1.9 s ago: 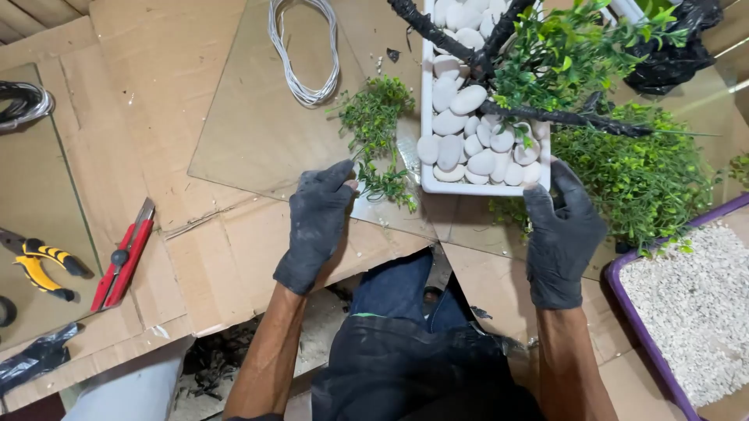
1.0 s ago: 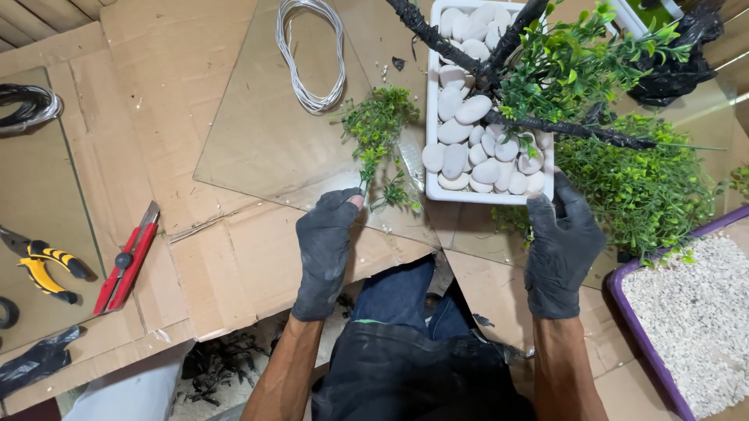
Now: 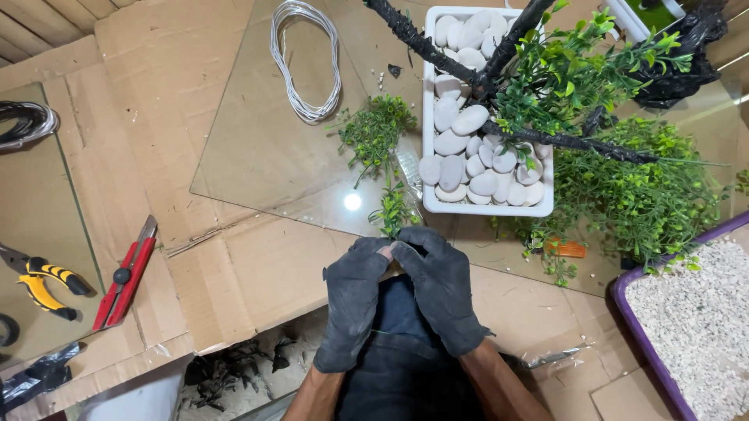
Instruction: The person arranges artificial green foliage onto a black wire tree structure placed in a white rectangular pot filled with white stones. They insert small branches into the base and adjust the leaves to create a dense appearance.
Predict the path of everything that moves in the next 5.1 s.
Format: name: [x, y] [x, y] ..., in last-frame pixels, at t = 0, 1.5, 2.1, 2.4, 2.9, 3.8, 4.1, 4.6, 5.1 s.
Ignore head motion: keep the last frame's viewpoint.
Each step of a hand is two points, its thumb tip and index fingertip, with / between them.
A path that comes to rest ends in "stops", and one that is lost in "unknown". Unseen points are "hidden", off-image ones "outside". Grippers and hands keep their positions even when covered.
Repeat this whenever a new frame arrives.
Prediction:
leafy green artificial sprig: [392, 212] [498, 250] [605, 215] [621, 173] [593, 158] [541, 130] [537, 122] [560, 98] [553, 90]
left hand: [387, 240]/[387, 239] [446, 261]/[452, 270] [456, 193]/[469, 181] [449, 135]/[453, 105] [476, 162]/[475, 120] [446, 77]/[454, 89] [490, 59]/[442, 118] [518, 63]/[466, 131] [507, 69]/[449, 108]
right hand: [394, 240]/[400, 231] [462, 272]/[465, 255] [558, 205]/[568, 194] [569, 192]/[578, 172] [558, 158]/[555, 151] [516, 131]/[521, 122] [554, 128]/[547, 113] [534, 111]/[550, 79] [531, 105]/[544, 81]

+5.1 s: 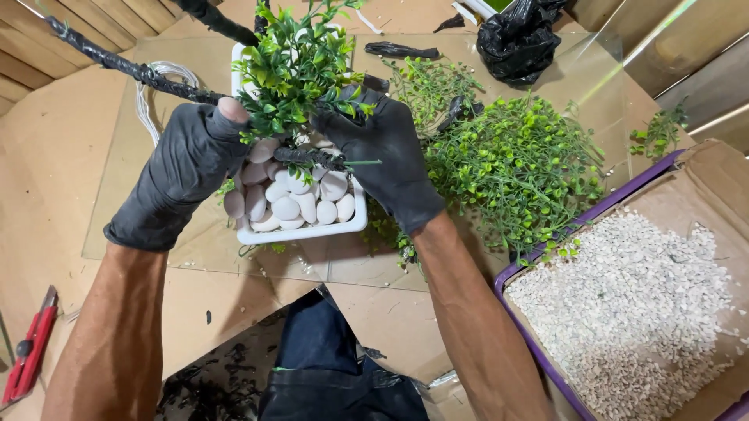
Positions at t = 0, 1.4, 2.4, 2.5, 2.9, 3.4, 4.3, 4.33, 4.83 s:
leafy green artificial sprig: [344, 103] [347, 118] [343, 117] [343, 115] [338, 113] [334, 111] [333, 118] [333, 118] [319, 126]
left hand: [239, 100]/[207, 148] [272, 103]/[231, 136] [269, 100]/[226, 133] [270, 98]/[226, 129] [270, 98]/[228, 132] [275, 115]/[232, 144] [277, 107]/[251, 156] [277, 107]/[251, 156] [271, 110]/[243, 158]
right hand: [326, 122]/[327, 97] [354, 104]/[357, 82] [349, 105]/[354, 84] [347, 104]/[353, 85] [341, 105]/[344, 85] [319, 128]/[315, 96] [318, 154]/[313, 130] [317, 155]/[313, 126] [316, 153]/[322, 113]

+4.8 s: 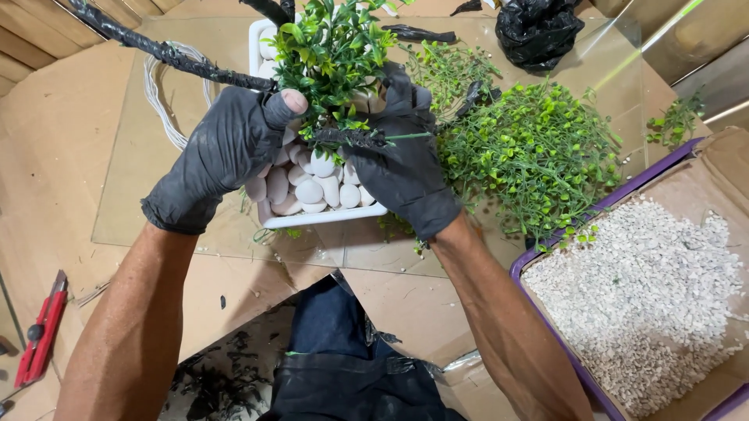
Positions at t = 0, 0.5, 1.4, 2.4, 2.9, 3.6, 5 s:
leafy green artificial sprig: [343, 112] [340, 112] [329, 114] [322, 112] stops
smooth white pebble: hidden hidden hidden hidden [397, 234] [410, 218] hidden
left hand: [307, 94]/[273, 144] [311, 95]/[284, 164] [315, 98]/[290, 171] [270, 110]/[281, 150] [163, 144]/[204, 141] [279, 257]/[303, 257] [289, 258]/[313, 257]
right hand: [339, 140]/[345, 99] [337, 141]/[350, 95] [332, 144]/[343, 105] [398, 137]/[397, 117] [407, 177]/[403, 184] [413, 222]/[413, 219] [355, 127]/[360, 130]

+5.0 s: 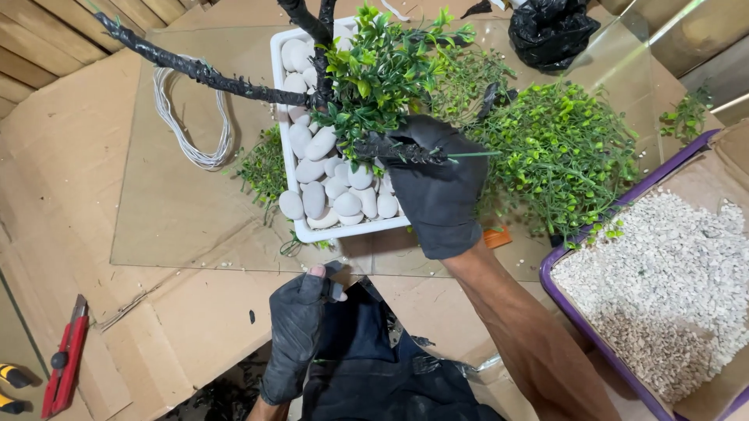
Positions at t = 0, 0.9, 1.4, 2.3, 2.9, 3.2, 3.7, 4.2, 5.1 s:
small green artificial sprig: [302, 244] [302, 244] [302, 244] [302, 244] [302, 244] [302, 244] [302, 244] [302, 244] [297, 286]
left hand: [318, 269]/[340, 266] [307, 263]/[328, 265] [309, 263]/[328, 265] [273, 253]/[287, 242] [293, 246]/[304, 225] [247, 216]/[273, 226] [223, 158]/[233, 138] [225, 156]/[231, 150] [307, 304]/[303, 282]
right hand: [391, 138]/[396, 141] [436, 162]/[450, 144] [400, 168]/[414, 144] [444, 180]/[443, 170] [420, 235]/[427, 201] [407, 247]/[425, 208] [403, 260]/[437, 219] [375, 264]/[390, 240] [320, 305]/[329, 276]

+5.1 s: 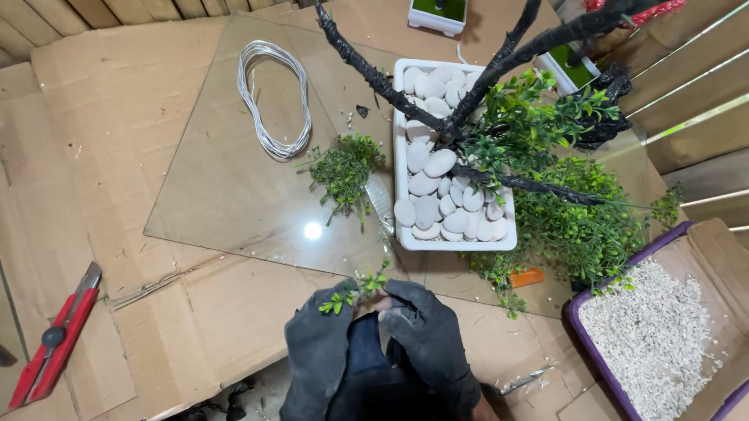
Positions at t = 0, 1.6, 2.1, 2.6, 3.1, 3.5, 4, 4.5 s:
small green artificial sprig: [356, 290] [326, 33] [469, 8] [478, 40] [484, 51] [489, 43] stops
left hand: [355, 310]/[353, 288] [333, 69]/[342, 73] [457, 37]/[452, 54] [464, 74]/[465, 81] [458, 83]/[465, 92] [455, 80]/[434, 83] [446, 81]/[424, 76] [462, 75]/[427, 73]
right hand: [384, 312]/[387, 285] [436, 325]/[434, 292] unknown

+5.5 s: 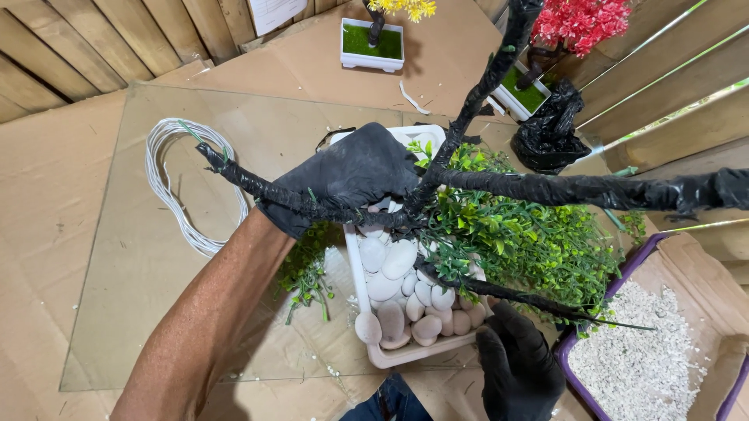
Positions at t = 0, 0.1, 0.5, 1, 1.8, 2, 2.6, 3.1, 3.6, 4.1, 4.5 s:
left hand: [402, 185]/[382, 191] [409, 187]/[378, 193] [397, 192]/[366, 187] [407, 189]/[370, 191] [393, 189]/[397, 198] [382, 178]/[381, 193] [388, 183]/[405, 198] [402, 199]/[379, 199] [404, 190]/[403, 195] [395, 202]/[402, 193] [404, 197]/[387, 197]
right hand: [485, 330]/[502, 307] [485, 330]/[503, 308] [483, 328]/[502, 305] [556, 263]/[551, 247] [488, 124]/[476, 152] [493, 137]/[468, 141] [522, 190]/[480, 138] [501, 190]/[436, 166] [484, 181]/[460, 134] [484, 184]/[442, 166] [455, 182]/[432, 177]

